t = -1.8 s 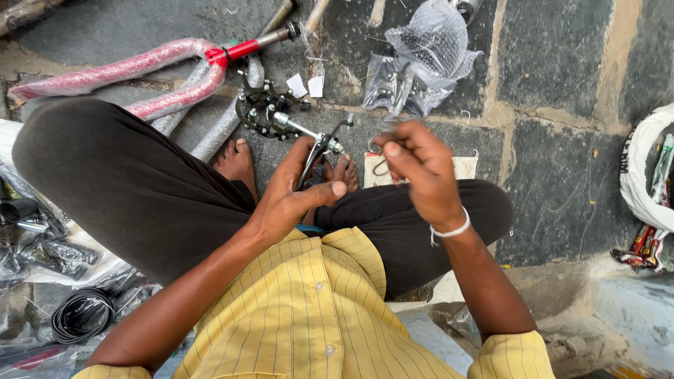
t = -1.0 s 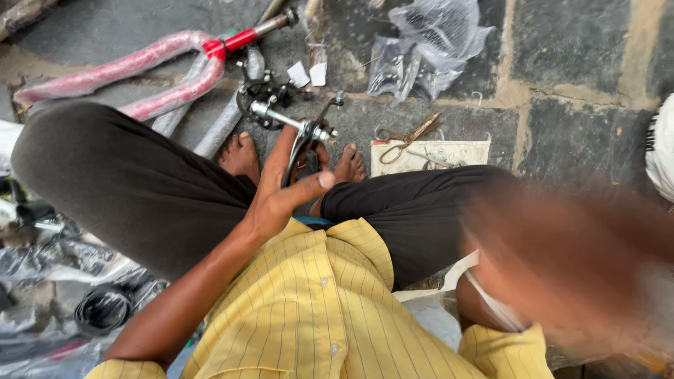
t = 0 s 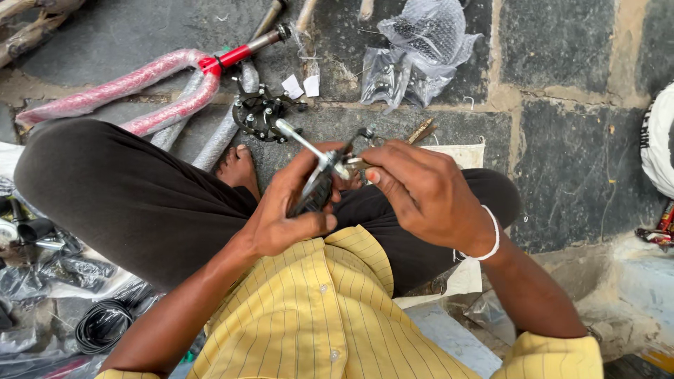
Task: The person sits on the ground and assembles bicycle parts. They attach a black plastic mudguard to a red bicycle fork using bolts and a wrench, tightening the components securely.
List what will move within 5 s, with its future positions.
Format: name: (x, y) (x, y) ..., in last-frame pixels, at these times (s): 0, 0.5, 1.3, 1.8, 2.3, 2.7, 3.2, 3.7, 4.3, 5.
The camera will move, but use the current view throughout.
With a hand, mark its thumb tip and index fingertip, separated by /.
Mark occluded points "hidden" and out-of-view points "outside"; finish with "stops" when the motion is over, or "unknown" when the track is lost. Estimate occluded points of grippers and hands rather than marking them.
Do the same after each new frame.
black brake caliper with long silver bolt: (325, 171) (337, 186) (323, 159) (330, 169) (319, 161) (331, 173) (331, 170) (337, 180) (339, 181) (334, 183)
small steel wrench: (358, 162) (360, 190) (378, 203) (372, 204) (367, 162) (356, 175) (361, 177) (361, 189) (363, 187) (380, 161)
left hand: (326, 223)/(342, 146) (328, 241)/(356, 164) (328, 215)/(340, 146) (334, 214)/(335, 149) (327, 213)/(330, 140) (335, 221)/(343, 153) (330, 222)/(339, 147) (333, 234)/(348, 156) (333, 235)/(343, 155) (336, 231)/(348, 192)
right hand: (377, 175)/(371, 159) (391, 199)/(368, 181) (350, 175)/(372, 146) (349, 183)/(357, 167) (364, 172)/(366, 170) (360, 183)/(351, 177) (361, 186)/(359, 171) (355, 191)/(362, 178) (359, 193)/(367, 176) (361, 165)/(348, 163)

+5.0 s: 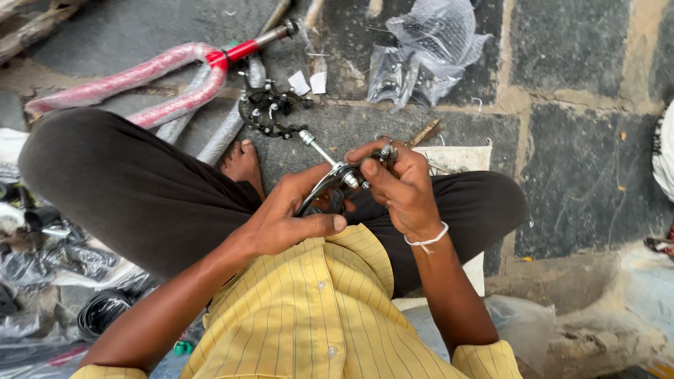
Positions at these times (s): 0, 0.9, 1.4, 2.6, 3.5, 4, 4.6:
black brake caliper with long silver bolt: (338, 176) hidden hidden (317, 146) (320, 169) (318, 169) (301, 197)
small steel wrench: (385, 155) hidden hidden (334, 149) (334, 154) (330, 159) (329, 175)
left hand: (339, 224)/(352, 186) outside outside/(443, 360) (310, 134)/(321, 128) (304, 125)/(336, 156) (300, 129)/(331, 152) (292, 159)/(315, 181)

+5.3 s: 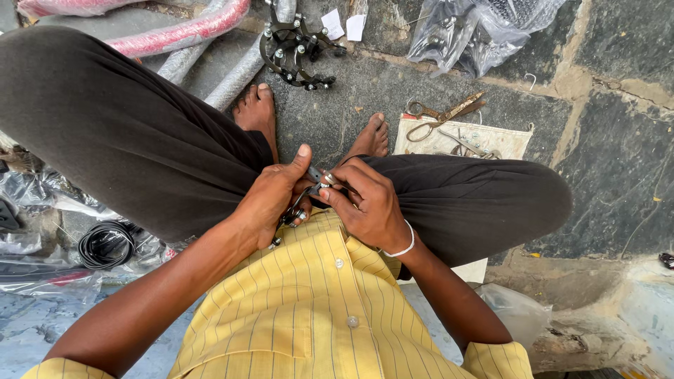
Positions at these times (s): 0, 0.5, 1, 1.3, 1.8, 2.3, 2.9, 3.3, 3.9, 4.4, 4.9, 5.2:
black brake caliper with long silver bolt: (306, 189) (307, 189) (311, 189) (308, 184) (333, 151) (332, 153) (334, 138) (311, 110) (326, 113) (339, 126) (303, 190) (291, 196)
small steel wrench: (335, 182) (334, 181) (334, 184) (351, 151) (362, 144) (372, 148) (360, 139) (361, 133) (364, 125) (357, 132) (401, 132) (298, 172)
left hand: (306, 145)/(318, 188) (307, 148)/(317, 189) (308, 149)/(320, 189) (300, 141)/(325, 173) (328, 107)/(353, 146) (323, 107)/(348, 145) (325, 93)/(348, 126) (284, 67)/(324, 92) (315, 76)/(340, 110) (332, 98)/(341, 134) (315, 148)/(319, 187) (273, 138)/(304, 168)
right hand: (325, 192)/(329, 179) (322, 190)/(330, 176) (324, 194)/(333, 182) (347, 175)/(350, 168) (394, 143)/(381, 140) (378, 155)/(374, 149) (368, 145)/(367, 151) (366, 133)/(356, 135) (361, 141)/(360, 130) (363, 147)/(359, 156) (391, 169)/(390, 157) (302, 185)/(306, 169)

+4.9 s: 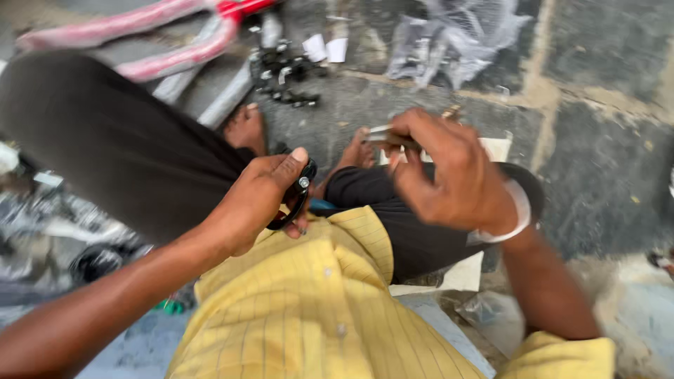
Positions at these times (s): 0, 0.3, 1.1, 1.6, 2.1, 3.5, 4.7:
small steel wrench: (383, 136) (291, 177) (305, 170) (287, 281) (294, 173) (304, 182) (320, 177)
left hand: (306, 154)/(312, 191) (268, 147)/(298, 175) (282, 181)/(298, 180) (267, 155)/(304, 171) (271, 155)/(296, 179) (268, 161)/(306, 172) (282, 162)/(315, 176)
right hand: (376, 170)/(374, 159) (295, 189)/(299, 174) (296, 183)/(303, 167) (316, 225)/(297, 217) (296, 185)/(297, 166) (314, 185)/(318, 178) (336, 184)/(346, 172)

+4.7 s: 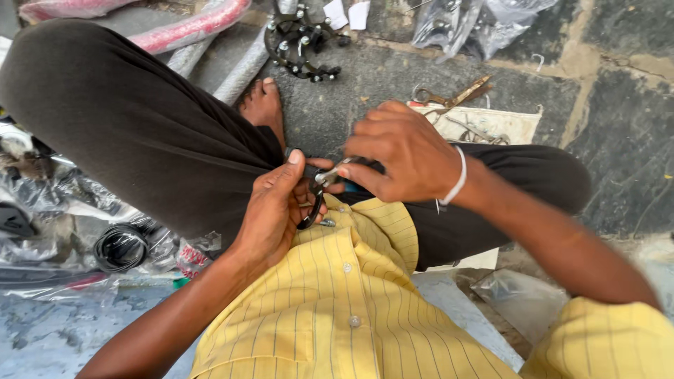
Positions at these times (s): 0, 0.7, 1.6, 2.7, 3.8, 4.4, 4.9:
black brake caliper with long silver bolt: (316, 195) (313, 195) (312, 187) (294, 47) hidden hidden hidden
small steel wrench: (337, 171) (328, 170) hidden (484, 67) (445, 107) (405, 116) (364, 87)
bunch of black brake calipers: (299, 44) (299, 44) (299, 44) (305, 52) hidden (173, 247) (220, 165)
left hand: (297, 154)/(331, 168) (296, 152)/(328, 167) (321, 219)/(307, 204) (285, 40)/(289, 48) outside (168, 239)/(180, 228) (30, 137)/(16, 96)
right hand: (354, 178)/(364, 164) (336, 166)/(354, 157) (400, 135)/(399, 147) (470, 69)/(453, 109) (457, 50)/(445, 87) (411, 67)/(403, 85) (359, 83)/(369, 92)

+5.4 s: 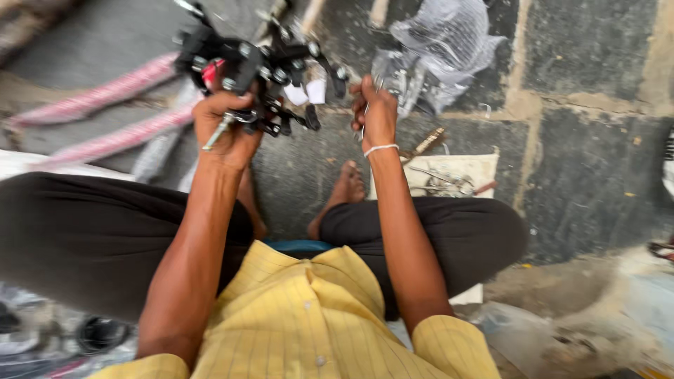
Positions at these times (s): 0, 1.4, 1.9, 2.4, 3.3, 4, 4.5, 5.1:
small steel wrench: (364, 118) (385, 100) (368, 119) (353, 137) hidden hidden hidden hidden
bunch of black brake calipers: (253, 76) (318, 101) (319, 105) (345, 101) (375, 121) (358, 116) outside (192, 326)
black brake caliper: hidden hidden hidden hidden (305, 59) (266, 69) stops
left hand: (240, 98)/(231, 52) (308, 128)/(314, 78) (313, 124)/(300, 73) (325, 138)/(324, 94) (296, 67)/(294, 54) (340, 105)/(344, 107) (44, 275)/(12, 267) (206, 301)/(206, 297)
right hand: (371, 82)/(360, 98) (394, 83)/(391, 87) (391, 99)/(379, 115) (348, 111)/(336, 107) (369, 118)/(367, 125) (333, 146)/(345, 130) (332, 98)/(330, 95) (375, 154)/(385, 146)

